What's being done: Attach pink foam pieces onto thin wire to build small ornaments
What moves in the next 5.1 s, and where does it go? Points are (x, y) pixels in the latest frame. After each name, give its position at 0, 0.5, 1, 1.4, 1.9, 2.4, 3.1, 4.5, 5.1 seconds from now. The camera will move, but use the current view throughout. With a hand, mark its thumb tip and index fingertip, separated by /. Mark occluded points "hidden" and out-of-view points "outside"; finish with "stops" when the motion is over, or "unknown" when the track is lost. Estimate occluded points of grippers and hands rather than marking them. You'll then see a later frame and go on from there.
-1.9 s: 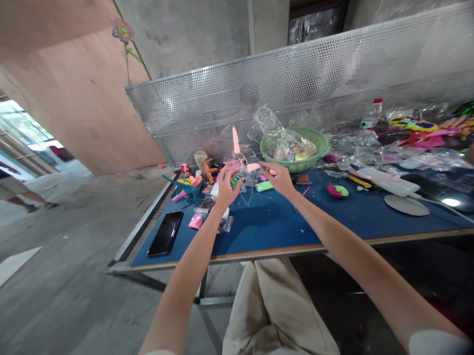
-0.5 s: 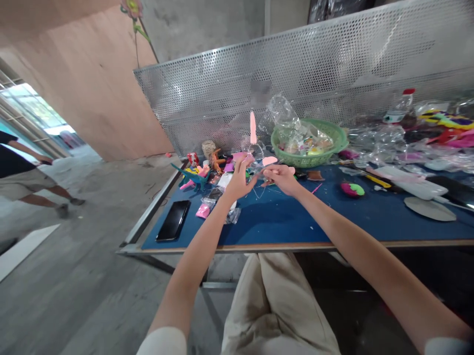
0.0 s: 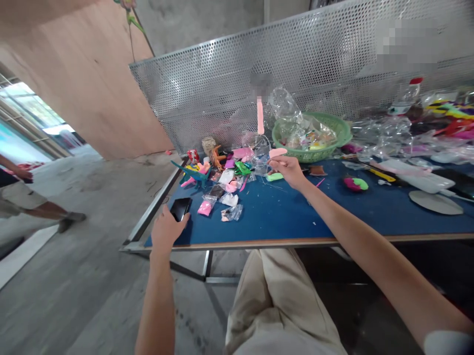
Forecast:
wire ornament with pink foam pieces: (262, 150) (263, 151) (283, 137) (265, 147) (253, 142) (246, 139) (248, 140) (255, 144) (258, 146)
small pink foam piece: hidden hidden hidden hidden (283, 158) (277, 155) (279, 157) (270, 161) (271, 162)
left hand: (187, 212)/(164, 204) (191, 203)/(171, 196) (265, 164)/(271, 165) (252, 155)/(265, 161) (241, 153)/(246, 155) (235, 154)/(240, 155) (236, 153)/(242, 154) (244, 155)/(249, 157) (247, 155)/(250, 160)
right hand: (269, 163)/(268, 165) (270, 163)/(268, 165) (282, 156)/(284, 165) (272, 162)/(272, 168) (279, 156)/(279, 153) (277, 155)/(271, 154) (276, 156)/(275, 155) (265, 164)/(269, 158) (266, 162)/(267, 160)

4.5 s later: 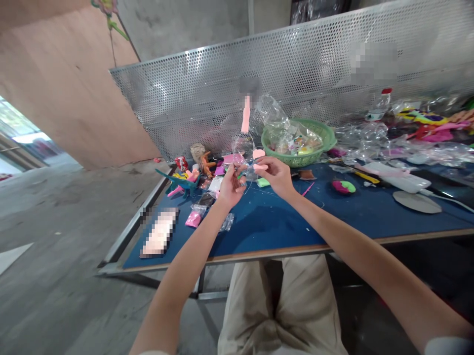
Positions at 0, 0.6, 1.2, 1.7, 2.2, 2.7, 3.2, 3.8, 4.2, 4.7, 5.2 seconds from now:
wire ornament with pink foam pieces: (244, 150) (248, 152) (251, 152) (247, 152) (242, 150) (241, 149) (241, 148) (241, 149) (237, 154) (246, 165) (248, 171)
left hand: (234, 162)/(239, 164) (237, 161)/(240, 167) (240, 162)/(241, 168) (235, 161)/(240, 164) (230, 163)/(237, 163) (228, 164)/(234, 163) (231, 162)/(236, 165) (252, 173)/(247, 164) (250, 172)/(244, 168) (254, 176)/(248, 171) (256, 178)/(247, 174)

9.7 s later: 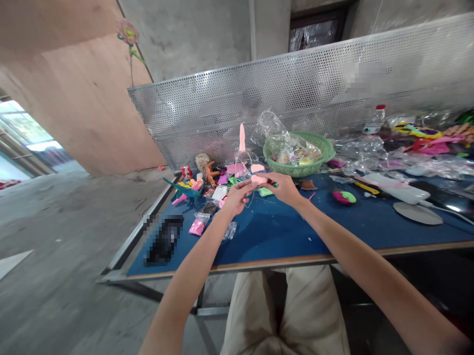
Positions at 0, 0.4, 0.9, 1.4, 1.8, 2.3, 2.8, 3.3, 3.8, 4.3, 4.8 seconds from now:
left hand: (259, 184)/(254, 181) (251, 175)/(252, 178) (254, 178)/(254, 180) (251, 177)/(254, 183) (249, 175)/(251, 181) (248, 174)/(249, 181) (250, 178)/(249, 187) (249, 178)/(249, 189) (248, 177)/(249, 189) (239, 173)/(246, 185) (243, 176)/(249, 185)

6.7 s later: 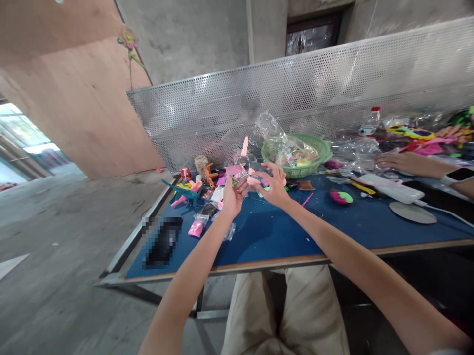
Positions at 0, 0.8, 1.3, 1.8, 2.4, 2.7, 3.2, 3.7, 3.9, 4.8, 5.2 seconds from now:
wire ornament with pink foam pieces: (243, 170) (240, 167) (240, 162) (233, 189) (242, 187) (252, 194) stops
small pink foam piece: (253, 180) (253, 178) (254, 177) (252, 184) (257, 179) (262, 177) (262, 178) stops
left hand: (229, 172)/(236, 181) (246, 178)/(244, 175) (249, 180)/(242, 174) (253, 185)/(240, 166) (250, 185)/(242, 172) (236, 177)/(242, 174) (249, 182)/(246, 172) (249, 182)/(248, 174) stops
right hand: (254, 183)/(252, 175) (258, 181)/(253, 175) (257, 180)/(254, 175) (260, 182)/(254, 179) (261, 182)/(258, 176) (264, 179)/(261, 175) (263, 180)/(260, 180) (262, 182)/(259, 174) (262, 181)/(259, 177) (259, 178)/(260, 181) (260, 177)/(259, 180)

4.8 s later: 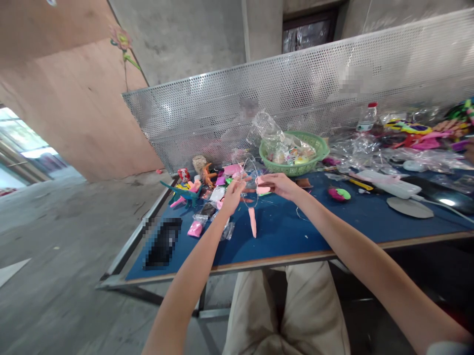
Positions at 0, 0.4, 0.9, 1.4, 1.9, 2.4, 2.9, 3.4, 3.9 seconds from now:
wire ornament with pink foam pieces: (250, 194) (250, 194) (250, 195) (249, 194) (248, 195) (246, 195) (240, 194) (239, 199) (236, 205)
small pink foam piece: (262, 180) (261, 180) (262, 181) (262, 180) (261, 180) (259, 179) (257, 180) (258, 187) (258, 193)
left hand: (248, 180)/(247, 173) (248, 181)/(248, 174) (248, 181)/(247, 174) (247, 181)/(246, 174) (244, 180)/(245, 174) (242, 179)/(243, 173) (242, 184)/(249, 182) (246, 188)/(253, 185) (248, 192)/(255, 194)
right hand: (257, 177)/(259, 180) (258, 176)/(258, 179) (257, 179)/(258, 179) (262, 175)/(258, 172) (260, 181)/(255, 177) (263, 178)/(258, 174) (262, 181)/(256, 178) (261, 186)/(256, 183) (257, 200)/(252, 194)

